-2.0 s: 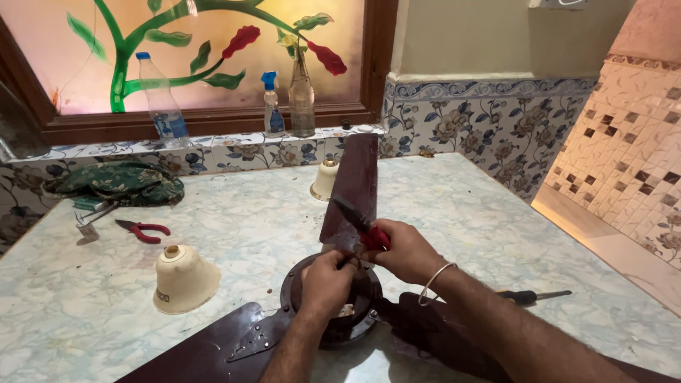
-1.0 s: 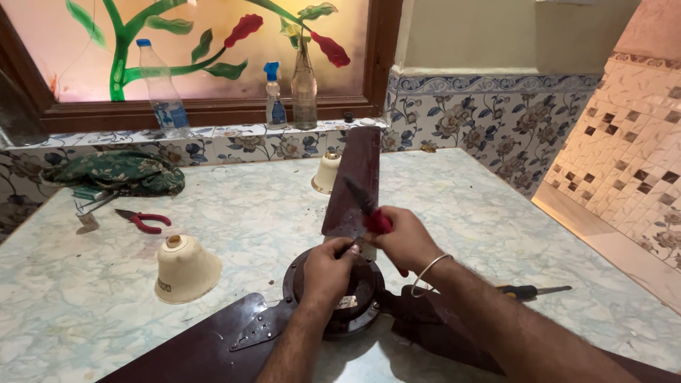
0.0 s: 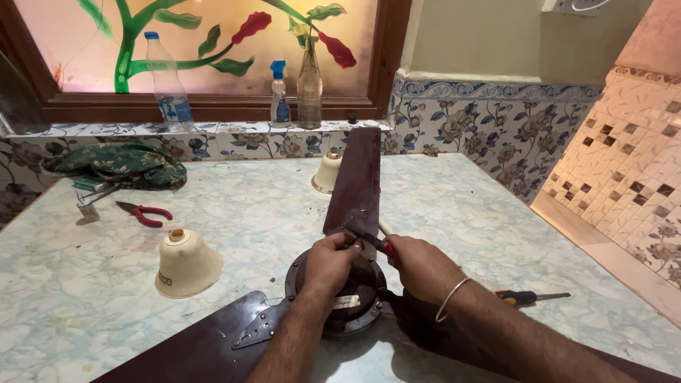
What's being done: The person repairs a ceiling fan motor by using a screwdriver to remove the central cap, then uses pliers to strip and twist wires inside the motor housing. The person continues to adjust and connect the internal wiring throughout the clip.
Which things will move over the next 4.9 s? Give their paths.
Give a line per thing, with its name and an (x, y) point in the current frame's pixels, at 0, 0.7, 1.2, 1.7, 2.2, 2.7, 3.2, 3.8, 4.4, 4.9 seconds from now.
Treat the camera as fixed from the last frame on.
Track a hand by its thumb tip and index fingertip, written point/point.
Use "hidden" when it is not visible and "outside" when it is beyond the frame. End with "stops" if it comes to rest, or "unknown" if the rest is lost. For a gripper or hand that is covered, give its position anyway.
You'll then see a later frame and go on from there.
large red-handled combination pliers: (383, 247) (384, 248) (418, 223) (446, 233) (403, 240) (376, 246) (383, 248) (380, 246) (378, 243) (456, 154)
left hand: (360, 246)/(364, 242) (359, 249)/(364, 243) (361, 244)/(362, 244) (362, 249)/(361, 250) (356, 243)/(354, 241) (354, 242)/(354, 240) (358, 244)/(357, 241) (355, 244)/(355, 247) (352, 241)/(351, 235) (353, 242)/(348, 237)
right hand: (392, 258)/(392, 256) (385, 255)/(395, 254) (409, 244)/(408, 229) (445, 248)/(444, 225) (413, 267)/(395, 229) (392, 265)/(383, 243) (393, 265)/(399, 250) (391, 252)/(396, 249) (386, 252)/(373, 239) (454, 171)/(448, 166)

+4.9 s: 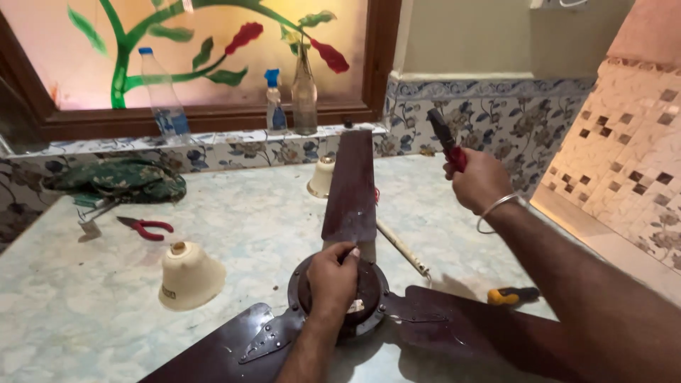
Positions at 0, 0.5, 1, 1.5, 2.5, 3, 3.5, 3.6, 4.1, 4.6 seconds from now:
large red-handled combination pliers: (453, 152) (394, 241) (383, 251) (382, 247) (399, 243) (389, 254) (384, 252) (385, 248) (381, 248) (468, 155)
left hand: (354, 245)/(349, 240) (360, 247)/(360, 247) (358, 250)/(362, 248) (358, 246)/(358, 243) (360, 249)/(359, 246) (360, 249)/(358, 247) (358, 248)/(357, 247) (356, 247)/(354, 243) (354, 242)/(351, 238) (362, 248)/(361, 242)
right hand: (452, 169)/(446, 165) (406, 258)/(398, 250) (390, 260)/(387, 252) (387, 252)/(386, 250) (407, 251)/(402, 249) (396, 262)/(395, 258) (391, 258)/(399, 260) (393, 255)/(399, 257) (388, 252)/(390, 254) (463, 164)/(467, 167)

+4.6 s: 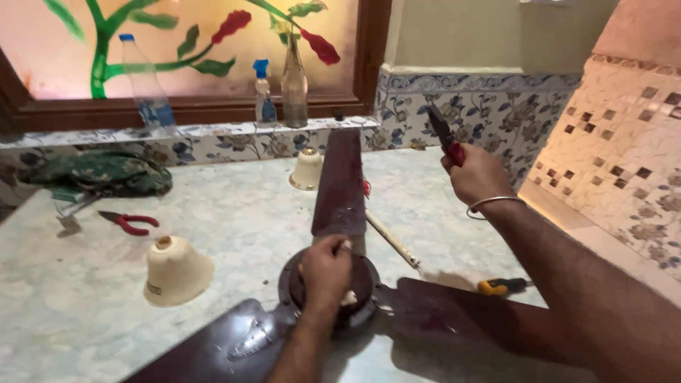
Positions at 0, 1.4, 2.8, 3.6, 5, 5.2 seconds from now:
large red-handled combination pliers: (452, 149) (368, 231) (389, 226) (357, 241) (355, 234) (356, 232)
left hand: (348, 242)/(347, 236) (350, 244)/(350, 235) (333, 243)/(333, 240) (333, 237)/(337, 238) (329, 234)/(327, 228) (329, 235)/(325, 228)
right hand: (447, 158)/(451, 162) (363, 245)/(361, 230) (393, 242)/(388, 236) (372, 259)/(366, 235) (365, 245)/(363, 239) (365, 242)/(364, 236)

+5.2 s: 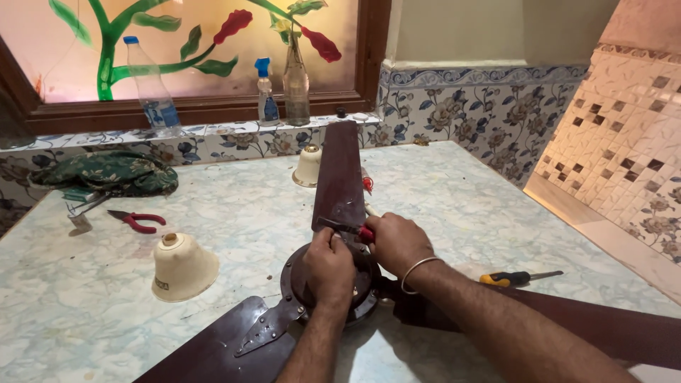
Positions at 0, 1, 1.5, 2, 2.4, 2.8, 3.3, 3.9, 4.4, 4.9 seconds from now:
large red-handled combination pliers: (362, 232) (360, 232) (361, 230) (443, 129) (391, 218) (369, 241) (367, 241) (364, 232) (439, 126) (415, 208)
right hand: (371, 241)/(370, 235) (371, 241)/(365, 236) (368, 238)/(364, 236) (440, 145)/(437, 145) (395, 231)/(398, 227) (382, 254)/(379, 251) (377, 255)/(378, 252) (368, 237)/(375, 237) (415, 100)/(436, 114) (417, 217)/(413, 211)

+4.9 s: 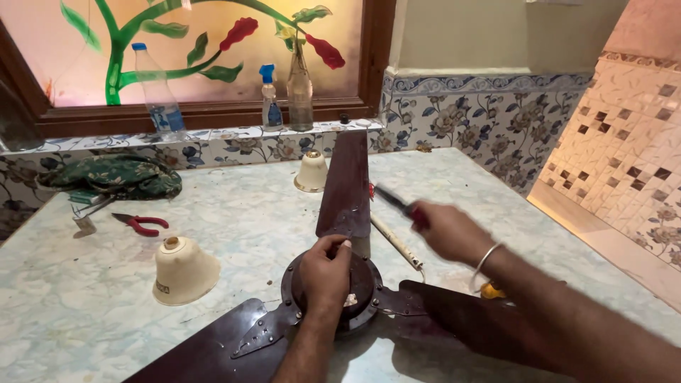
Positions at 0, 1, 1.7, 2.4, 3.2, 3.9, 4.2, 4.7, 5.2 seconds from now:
large red-handled combination pliers: (414, 214) (366, 244) (367, 236) (451, 188) (389, 339) (386, 342) (408, 313) (380, 243) (366, 249)
right hand: (416, 223)/(412, 217) (375, 250)/(380, 247) (373, 247)/(371, 242) (431, 189)/(425, 190) (383, 353)/(372, 343) (383, 363)/(370, 345) (404, 341)/(390, 302) (387, 256)/(373, 226) (373, 257)/(369, 241)

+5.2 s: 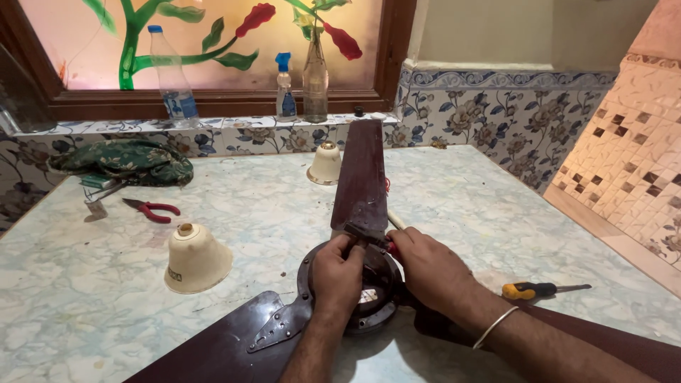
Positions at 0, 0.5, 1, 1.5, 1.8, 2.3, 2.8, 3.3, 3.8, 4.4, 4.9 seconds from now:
large red-handled combination pliers: (387, 245) (387, 239) (384, 235) (539, 109) (501, 182) (440, 227) (440, 232) (438, 235) (448, 243) hidden hidden
left hand: (361, 244)/(364, 240) (360, 243)/(359, 243) (358, 240)/(357, 233) (365, 240)/(361, 234) (367, 242)/(365, 236) (361, 242)/(358, 240) (362, 243)/(361, 241) (358, 234)/(360, 238) (335, 210)/(331, 210) (148, 199)/(140, 194) (163, 211)/(142, 209)
right hand: (395, 253)/(391, 237) (387, 241)/(396, 235) (387, 240)/(386, 226) (506, 110)/(511, 122) (489, 194)/(491, 198) (435, 237)/(444, 239) (440, 245)/(453, 244) (434, 247)/(446, 246) (427, 227)/(435, 211) (209, 190)/(210, 178) (171, 214)/(174, 207)

